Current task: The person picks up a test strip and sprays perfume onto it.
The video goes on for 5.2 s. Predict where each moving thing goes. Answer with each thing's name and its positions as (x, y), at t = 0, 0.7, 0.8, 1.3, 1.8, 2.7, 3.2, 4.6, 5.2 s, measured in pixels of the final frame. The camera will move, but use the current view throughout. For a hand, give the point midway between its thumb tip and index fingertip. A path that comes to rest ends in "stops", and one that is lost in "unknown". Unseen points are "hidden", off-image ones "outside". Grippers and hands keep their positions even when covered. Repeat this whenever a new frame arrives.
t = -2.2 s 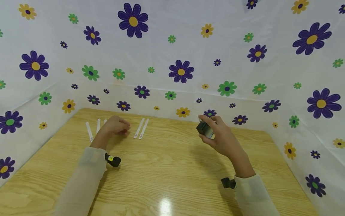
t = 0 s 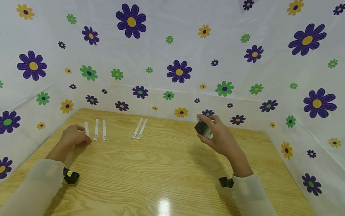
white paper test strip: (87, 130) (88, 130) (88, 130) (88, 130) (86, 130) (90, 127) (97, 122) (133, 120) (149, 124)
left hand: (91, 136) (91, 136) (90, 136) (89, 136) (90, 136) (93, 134) (98, 128) (131, 126) (146, 129)

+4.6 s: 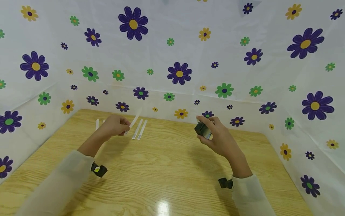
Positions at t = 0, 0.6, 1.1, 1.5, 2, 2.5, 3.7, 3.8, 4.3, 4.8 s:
white paper test strip: (134, 121) (149, 124) (162, 125) (172, 127) (180, 130) stops
left hand: (132, 127) (147, 130) (158, 132) (167, 134) (175, 136) stops

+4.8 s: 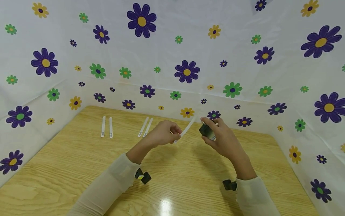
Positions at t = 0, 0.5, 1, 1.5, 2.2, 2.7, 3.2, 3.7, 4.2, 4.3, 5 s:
white paper test strip: (187, 129) (187, 129) (185, 130) (184, 129) (170, 129) (157, 128) (154, 128) stops
left hand: (181, 135) (181, 135) (181, 135) (180, 135) (168, 132) (157, 132) (154, 132) (155, 132) (152, 133) (152, 132) (144, 126)

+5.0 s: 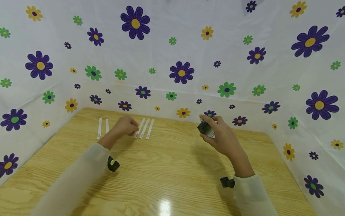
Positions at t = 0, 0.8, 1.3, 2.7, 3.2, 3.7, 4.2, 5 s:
white paper test strip: (100, 128) (100, 128) (100, 128) (100, 127) (99, 127) (101, 127) (103, 125) (114, 122)
left hand: (140, 127) (120, 128) (108, 130) (103, 132) (103, 131) (102, 131) (103, 130) (115, 126)

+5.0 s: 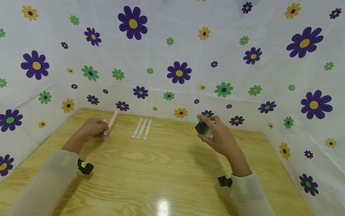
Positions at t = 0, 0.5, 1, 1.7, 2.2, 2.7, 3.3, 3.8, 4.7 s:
white paper test strip: (112, 122) (124, 123) (137, 123) (153, 124) (165, 126) (174, 127) (176, 128) (178, 128) (179, 130)
left hand: (112, 127) (124, 127) (135, 127) (150, 129) (162, 131) (169, 133) (172, 134) (174, 134) (175, 135)

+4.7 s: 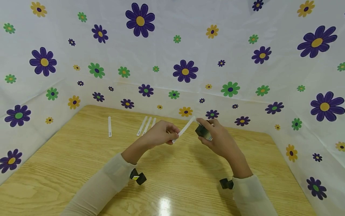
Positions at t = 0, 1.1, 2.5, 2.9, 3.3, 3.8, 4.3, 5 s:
white paper test strip: (184, 129) (184, 129) (183, 129) (182, 129) (177, 127) (167, 127) (160, 126) (158, 127)
left hand: (180, 134) (180, 134) (179, 134) (178, 134) (174, 132) (165, 131) (159, 131) (158, 130)

